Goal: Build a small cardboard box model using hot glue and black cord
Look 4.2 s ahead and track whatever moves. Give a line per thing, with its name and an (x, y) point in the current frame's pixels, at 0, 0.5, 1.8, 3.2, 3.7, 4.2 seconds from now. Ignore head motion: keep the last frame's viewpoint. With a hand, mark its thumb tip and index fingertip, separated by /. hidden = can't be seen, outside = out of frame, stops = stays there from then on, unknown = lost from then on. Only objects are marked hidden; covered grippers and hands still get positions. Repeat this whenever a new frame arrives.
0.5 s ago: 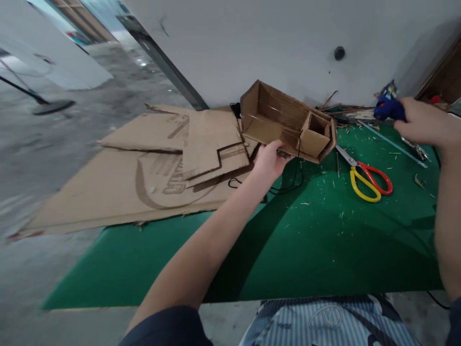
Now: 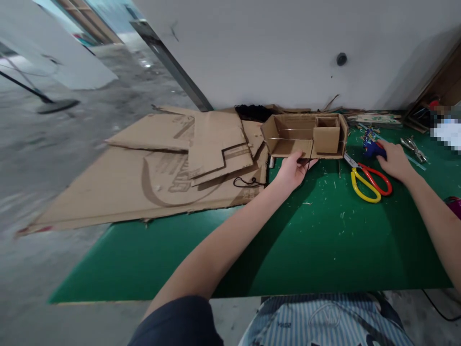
cardboard box model: (305, 136) (312, 132) stops
black cord: (252, 183) (252, 183) (252, 183) (282, 159) (292, 157) (300, 155)
red and yellow scissors: (364, 176) (364, 176) (364, 176) (357, 177) (386, 176) (370, 149)
left hand: (301, 151)/(302, 149) (312, 151)/(323, 154) (300, 148)/(303, 131) (267, 112)/(268, 106) unknown
right hand: (376, 155)/(375, 141) (374, 156)/(374, 144) (374, 151)/(376, 143) (360, 189)/(361, 168) (389, 194)/(391, 176) (352, 172)/(371, 142)

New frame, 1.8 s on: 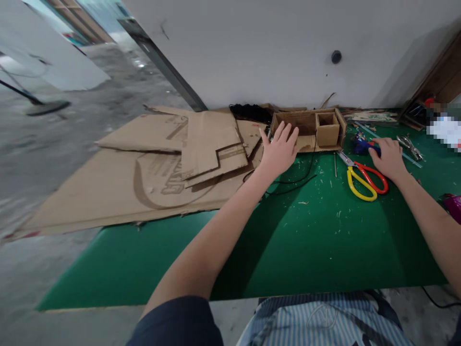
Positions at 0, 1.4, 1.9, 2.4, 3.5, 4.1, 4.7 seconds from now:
black cord: (292, 183) (276, 158) (286, 156) (295, 153) (297, 150) (297, 150) hidden
red and yellow scissors: (359, 174) (352, 175) (380, 174) (364, 146) (356, 167) (347, 170) (340, 175)
notched cardboard piece: (209, 140) (209, 140) (209, 140) (209, 140) (171, 110) (293, 89) (297, 125)
left hand: (295, 146)/(299, 129) (259, 110)/(260, 104) unknown
right hand: (371, 149)/(372, 141) (356, 187)/(357, 166) (384, 191)/(387, 174) (348, 170)/(366, 139) (344, 179)/(346, 152) (335, 187)/(343, 152) (329, 190)/(334, 158)

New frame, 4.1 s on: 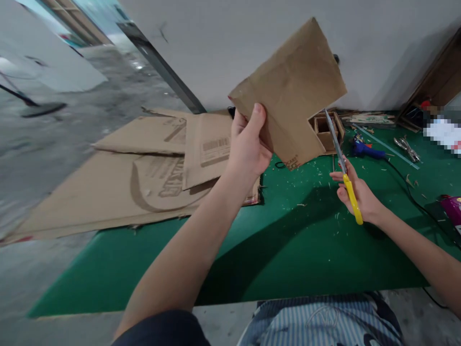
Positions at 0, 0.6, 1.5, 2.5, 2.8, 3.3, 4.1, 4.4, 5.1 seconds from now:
notched cardboard piece: (292, 96) (296, 131) (307, 130) (308, 137) (308, 139) (311, 146) (313, 153) (313, 156) (301, 167)
left hand: (260, 106)/(259, 93) (269, 138)/(269, 129) (275, 132)/(275, 130) (281, 134)/(278, 134) (282, 137)/(278, 134) (286, 145)/(283, 138) (292, 150)/(290, 145) (297, 152)/(294, 145) (287, 168)/(286, 164)
right hand: (334, 190)/(341, 155) (328, 193)/(333, 161) (331, 196)/(335, 162) (336, 191)/(335, 168) (334, 179)/(339, 170) (336, 179)/(340, 174) (334, 181)/(340, 179) (337, 176)/(341, 183) (326, 190)/(340, 193)

